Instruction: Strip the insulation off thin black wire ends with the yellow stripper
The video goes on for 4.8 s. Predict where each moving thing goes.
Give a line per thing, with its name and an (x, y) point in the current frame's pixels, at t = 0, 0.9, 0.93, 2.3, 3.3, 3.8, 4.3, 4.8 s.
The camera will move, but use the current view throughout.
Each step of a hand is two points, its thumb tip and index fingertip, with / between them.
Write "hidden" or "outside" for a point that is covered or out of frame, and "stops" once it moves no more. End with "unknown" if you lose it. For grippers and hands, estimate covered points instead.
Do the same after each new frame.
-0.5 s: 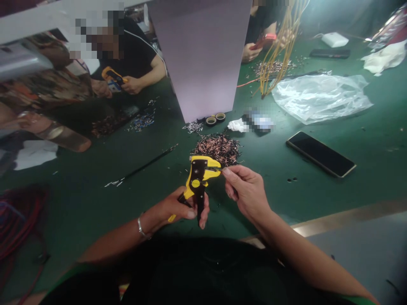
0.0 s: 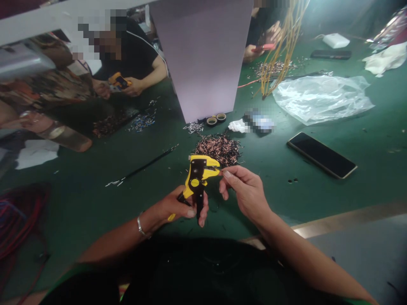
yellow and black wire stripper: (195, 182) (195, 183) (195, 183) (192, 176) (182, 166) (186, 165) (194, 175) (196, 179)
short black wire piece: (219, 170) (219, 171) (219, 171) (226, 170) (206, 192) (217, 179) (224, 176) (220, 179)
left hand: (193, 217)/(207, 204) (196, 216)/(207, 205) (196, 216)/(207, 205) (198, 206)/(201, 198) (195, 192)/(193, 184) (191, 192)/(195, 181) (193, 210)/(207, 192) (197, 213)/(209, 195)
right hand: (224, 173)/(221, 176) (224, 174)/(221, 177) (224, 174)/(221, 177) (227, 170)/(227, 174) (208, 193)/(212, 199) (220, 179)/(222, 184) (228, 175)/(228, 182) (224, 181)/(222, 190)

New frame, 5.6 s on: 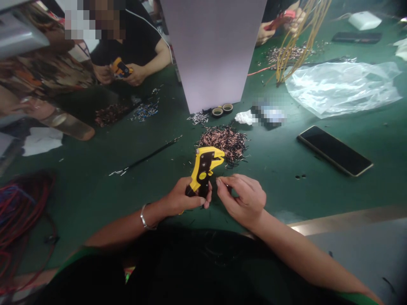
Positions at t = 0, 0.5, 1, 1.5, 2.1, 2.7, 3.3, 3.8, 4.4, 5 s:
short black wire piece: (216, 178) (215, 179) (215, 176) (224, 164) stops
left hand: (210, 203)/(207, 199) (211, 203)/(208, 200) (211, 197)/(205, 195) (202, 204)/(208, 196) (196, 203)/(205, 196) (195, 209)/(208, 201) (195, 207)/(208, 199) (197, 207)/(206, 199) (201, 205)/(205, 199) (204, 207)/(205, 202)
right hand: (222, 181)/(216, 187) (218, 182)/(213, 188) (219, 178)/(217, 184) (227, 165)/(224, 168) (229, 169)/(225, 165) (228, 167)/(229, 168) stops

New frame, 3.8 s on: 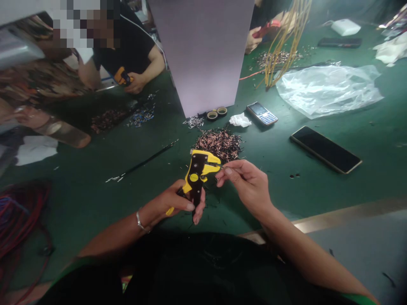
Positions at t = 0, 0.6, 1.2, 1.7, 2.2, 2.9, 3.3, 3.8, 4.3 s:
yellow and black wire stripper: (194, 178) (193, 178) (194, 180) (194, 181) (195, 180) (184, 164) (187, 163) stops
short black wire piece: (220, 167) (221, 166) (221, 167) (221, 167) (222, 168) (215, 174) (204, 185) (203, 185) (206, 179)
left hand: (194, 210)/(203, 202) (198, 208)/(202, 202) (201, 210)/(202, 205) (203, 211)/(204, 205) (203, 209)/(200, 206) (195, 191)/(196, 182) (199, 188)/(197, 179) (196, 193)/(198, 182) (193, 190)/(196, 179)
right hand: (226, 169)/(226, 171) (226, 168)/(226, 169) (225, 168)/(227, 169) (227, 169)/(228, 169) (225, 169)/(227, 169) (217, 176)/(219, 176) (208, 188)/(207, 188) (205, 189)/(208, 189) (209, 181)/(214, 183)

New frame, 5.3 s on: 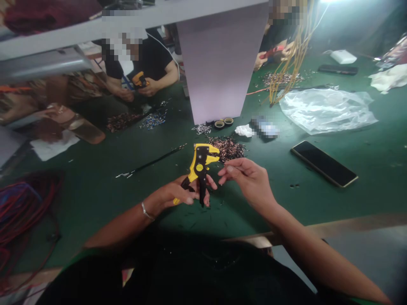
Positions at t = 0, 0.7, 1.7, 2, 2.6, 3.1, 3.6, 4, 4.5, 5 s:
yellow and black wire stripper: (199, 168) (197, 168) (201, 171) (200, 170) (204, 174) (202, 174) (204, 176) (203, 176) (204, 172) (204, 170)
short black wire piece: (224, 165) (217, 167) (217, 169) (219, 169) (212, 173) (211, 173) (211, 174) (211, 176) (213, 173) (214, 173)
left hand: (191, 205)/(212, 184) (191, 202)/(210, 182) (197, 202)/(214, 184) (198, 202)/(213, 182) (206, 203)/(210, 193) (206, 197)/(207, 190) (206, 197)/(205, 190) (208, 195)/(204, 190) (208, 195)/(207, 189) (205, 197)/(212, 188)
right hand: (226, 167)/(226, 167) (219, 170)/(219, 171) (220, 172)/(220, 174) (224, 170)/(221, 174) (217, 176)/(211, 180) (217, 175)/(210, 178) (217, 176)/(213, 178) (214, 177)/(213, 178) (215, 174)/(213, 178) (217, 173)/(217, 179)

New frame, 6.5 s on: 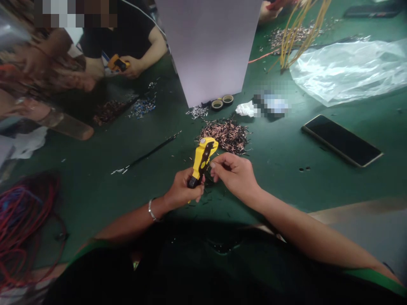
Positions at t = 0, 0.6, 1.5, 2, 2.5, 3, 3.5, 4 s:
yellow and black wire stripper: (201, 164) (203, 165) (203, 167) (192, 160) (190, 155) (163, 142) (159, 143) (154, 143)
short black wire piece: (211, 163) (211, 163) (209, 166) (210, 161) (211, 157) (213, 152) (197, 109) hidden
left hand: (205, 190)/(202, 183) (208, 196)/(207, 182) (207, 193)/(202, 186) (200, 189)/(203, 173) (194, 186)/(203, 171) (176, 166)/(182, 155) (175, 161)/(177, 153) (171, 159)/(174, 151)
right hand: (214, 166)/(214, 171) (213, 165)/(215, 169) (209, 168)/(213, 172) (212, 162)/(215, 167) (212, 159)/(214, 165) (211, 152)/(216, 156) (201, 109)/(197, 107) (198, 132)/(190, 128)

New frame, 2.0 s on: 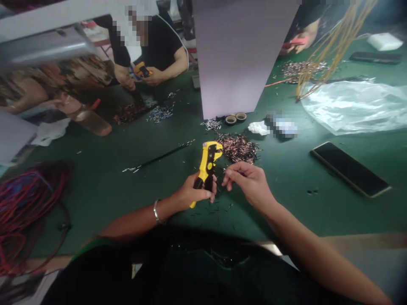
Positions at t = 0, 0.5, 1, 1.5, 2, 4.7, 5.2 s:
yellow and black wire stripper: (207, 167) (206, 162) (184, 147) (179, 147) (175, 146) (83, 160) (152, 182)
short black wire piece: (225, 170) (226, 166) (229, 162) (214, 120) hidden hidden hidden
bundle of thin black wires: (160, 157) (160, 157) (160, 157) (160, 157) (160, 157) hidden (249, 164)
left hand: (213, 196)/(216, 181) (208, 192)/(217, 179) (194, 170)/(199, 160) (191, 165)/(194, 159) (188, 163)/(191, 156) (97, 210)/(112, 192) (164, 247)/(173, 204)
right hand: (226, 171)/(228, 176) (228, 168)/(229, 174) (227, 162)/(231, 166) (218, 121)/(214, 119) (212, 141)/(204, 136) unknown

